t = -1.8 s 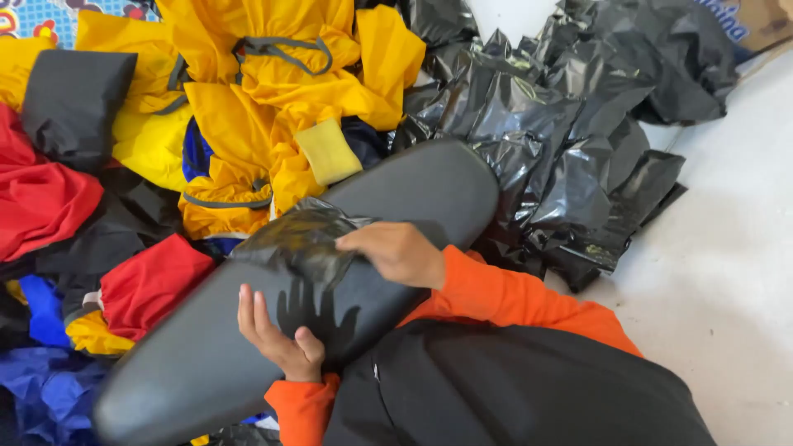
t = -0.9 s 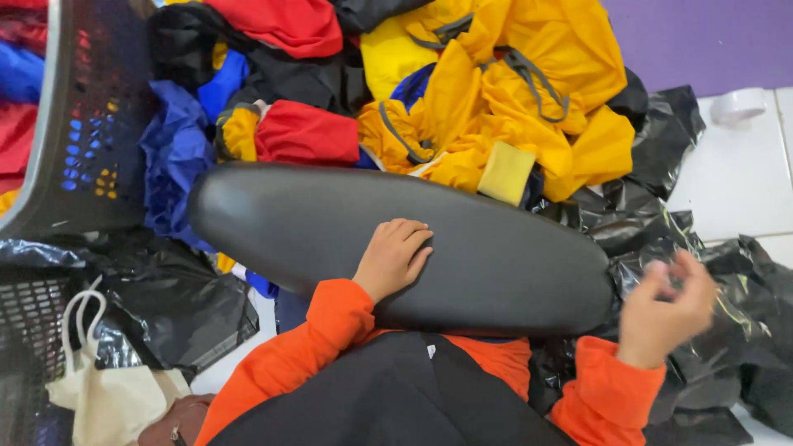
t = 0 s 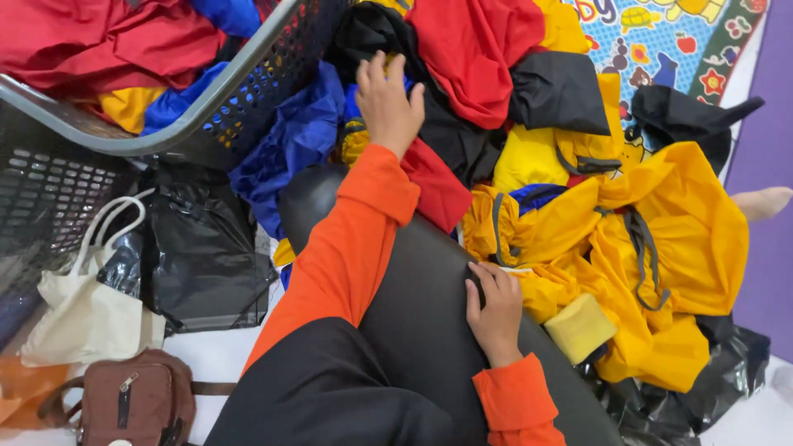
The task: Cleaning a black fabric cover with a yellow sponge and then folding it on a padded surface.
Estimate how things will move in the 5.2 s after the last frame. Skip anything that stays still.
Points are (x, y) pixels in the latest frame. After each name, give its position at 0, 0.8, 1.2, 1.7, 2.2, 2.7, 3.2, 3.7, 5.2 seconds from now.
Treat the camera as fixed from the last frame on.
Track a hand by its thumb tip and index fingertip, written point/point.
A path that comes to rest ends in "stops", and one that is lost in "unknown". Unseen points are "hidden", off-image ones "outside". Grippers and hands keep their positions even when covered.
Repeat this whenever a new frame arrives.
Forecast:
black fabric seat cover: (375, 35) (406, 14) (494, 170) (539, 264) (476, 312) (436, 284) (434, 293) (434, 288) (488, 327)
yellow sponge: (580, 328) (580, 328) (580, 328) (580, 328) (580, 328) (580, 328) (580, 328) (580, 328) (575, 359)
left hand: (419, 88)/(400, 57) outside (503, 246)/(491, 265) (495, 327)/(513, 263) (511, 301)/(530, 283) (377, 273)/(401, 238) (464, 293)/(473, 258) (481, 266)/(482, 245) (515, 309)/(525, 334)
right hand: (469, 283)/(472, 265) (470, 282)/(474, 262) (479, 287)/(511, 250) (517, 333)/(529, 297) (490, 360)/(499, 327) (538, 317)/(548, 294) (442, 338)/(416, 300) (536, 290)/(566, 260) (527, 362)/(557, 319)

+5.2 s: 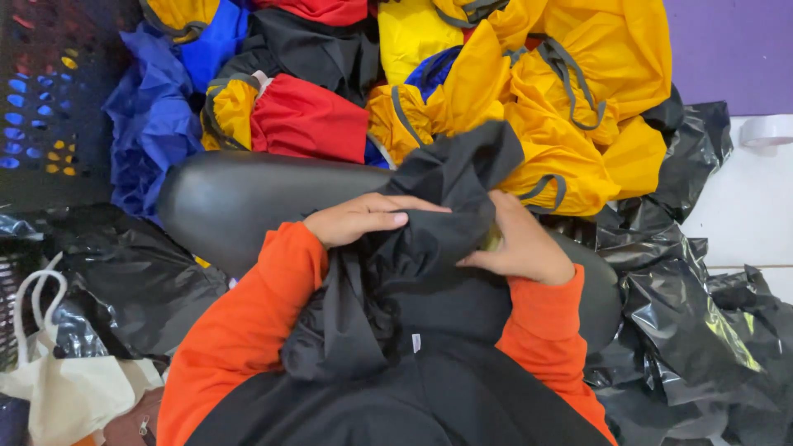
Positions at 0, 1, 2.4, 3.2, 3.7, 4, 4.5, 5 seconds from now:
black fabric seat cover: (399, 248) (375, 219) (358, 229) (362, 236) (321, 240) (311, 240) (346, 229) (411, 122)
yellow sponge: (493, 239) (508, 213) (534, 313) (567, 308) (572, 311) (569, 311) (584, 307) (575, 294)
left hand: (405, 221)/(428, 240) (422, 371)/(418, 314) (249, 276)/(245, 247) (252, 302)/(258, 251) (161, 260)/(148, 190) (134, 266)/(155, 167) (179, 268)/(223, 265) (42, 72)/(8, 49)
right hand: (452, 263)/(469, 207) (435, 191)/(445, 186) (513, 268)/(510, 273) (587, 258)/(566, 261) (587, 248)/(570, 237) (583, 247)/(572, 237) (565, 275)/(574, 236) (564, 275)/(599, 262)

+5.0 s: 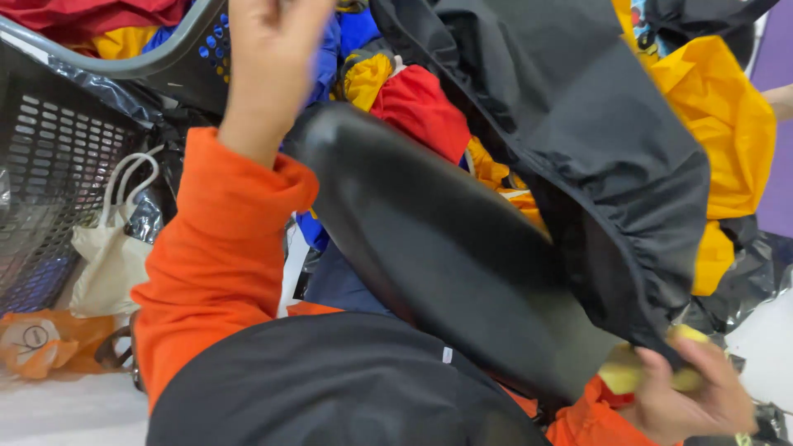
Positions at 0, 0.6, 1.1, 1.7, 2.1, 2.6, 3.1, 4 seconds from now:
black fabric seat cover: (576, 136) (455, 186) (480, 224) (519, 230) (514, 243) (533, 226) (509, 224) (516, 248)
yellow sponge: (644, 365) (566, 408) (597, 442) outside (594, 343) (575, 314) (558, 310) (549, 322)
left hand: outside (263, 103)/(278, 105) (284, 151)/(292, 145) (506, 273)/(523, 232) (507, 347)/(497, 335) (568, 307)/(600, 278) (550, 299)/(572, 271) (542, 329)/(576, 276)
right hand: (642, 341)/(686, 341) (532, 351)/(536, 343) (585, 412)/(588, 406) (611, 407)/(630, 392) (577, 305)/(579, 294) outside (587, 379)/(623, 400) (687, 393)/(662, 392)

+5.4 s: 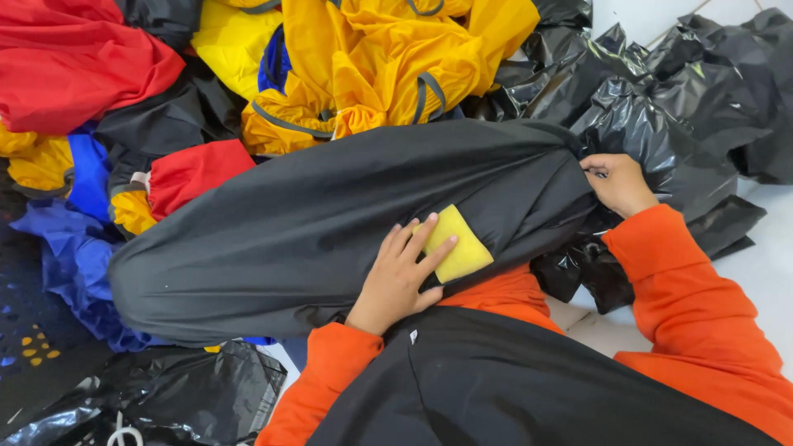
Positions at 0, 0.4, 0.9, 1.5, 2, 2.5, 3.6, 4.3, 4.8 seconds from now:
black fabric seat cover: (353, 229) (358, 233) (362, 230) (369, 231) (366, 234) (368, 235) (376, 229) (375, 220) (375, 220)
yellow sponge: (455, 245) (481, 281) (485, 276) (496, 285) (492, 285) (456, 250) (455, 249) (636, 127) (581, 113)
left hand: (439, 290)/(455, 238) (455, 306)/(469, 276) (466, 300)/(474, 281) (466, 309)/(480, 285) (477, 310)/(473, 284) (447, 267)/(450, 265) (441, 266)/(450, 265) (373, 255)/(330, 213) (398, 282)/(349, 220)
right hand: (585, 177)/(579, 174) (589, 197)/(583, 180) (576, 149)/(570, 143) (554, 136)/(543, 125) (540, 138)/(539, 130) (533, 131)/(528, 126) (518, 109)/(520, 110) (618, 147)/(661, 88) (569, 141)/(571, 114)

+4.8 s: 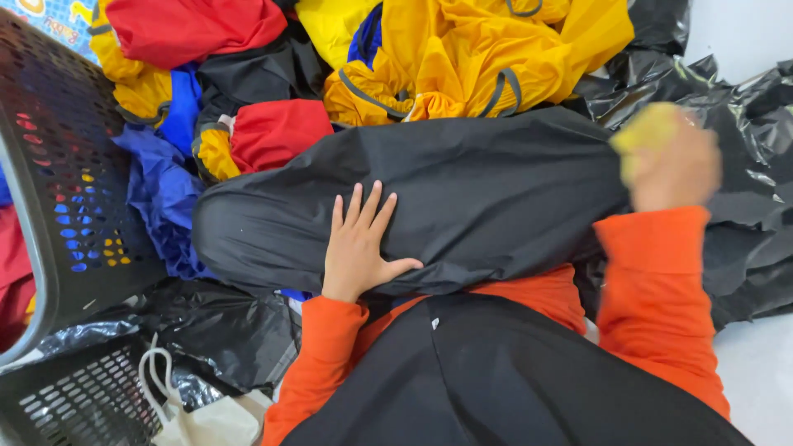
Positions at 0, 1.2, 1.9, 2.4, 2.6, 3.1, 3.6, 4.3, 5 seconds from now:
yellow sponge: (644, 139) (383, 102) (243, 246) (334, 223) (417, 101) (440, 117) (422, 156) (390, 240) (407, 270)
left hand: (423, 266)/(391, 195) (321, 243)/(223, 260) (334, 247)/(231, 255) (331, 244)/(234, 254) (332, 246)/(237, 251) (363, 196)/(335, 160) (348, 192)/(328, 162) (349, 194)/(323, 161) (345, 198)/(323, 171)
right hand: (625, 164)/(633, 137) (385, 121)/(373, 72) (240, 248)/(208, 209) (336, 224)/(315, 187) (403, 110)/(408, 74) (445, 122)/(455, 100) (423, 159)/(432, 146) (422, 212)/(416, 172) (451, 295)/(455, 277)

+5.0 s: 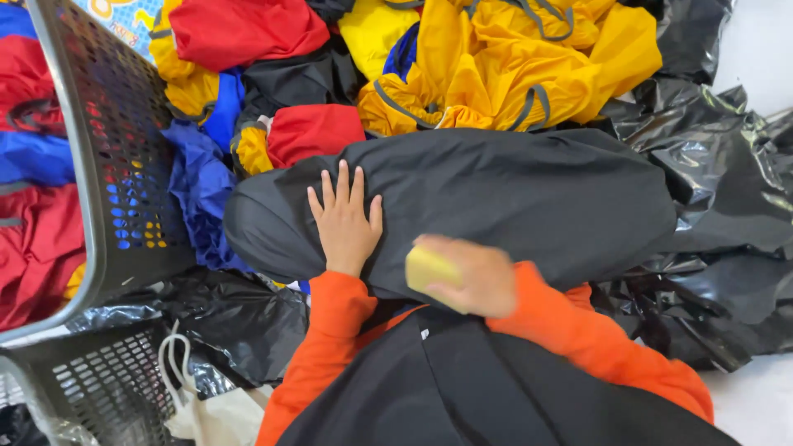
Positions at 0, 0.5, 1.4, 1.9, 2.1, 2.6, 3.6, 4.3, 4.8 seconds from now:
yellow sponge: (434, 273) (663, 163) (425, 209) (385, 176) (427, 88) (538, 117) (538, 243) (655, 157) (591, 171)
left hand: (379, 197)/(360, 170) (416, 240)/(396, 203) (434, 250)/(419, 210) (435, 249)/(419, 209) (436, 252)/(421, 211) (435, 251)/(419, 211) (431, 254)/(420, 219) stops
right hand: (477, 300)/(482, 284) (643, 173)/(690, 139) (428, 211)/(437, 181) (385, 181)/(380, 143) (428, 110)/(425, 69) (534, 137)/(542, 108) (545, 249)/(546, 215) (642, 165)/(658, 137) (587, 180)/(612, 149)

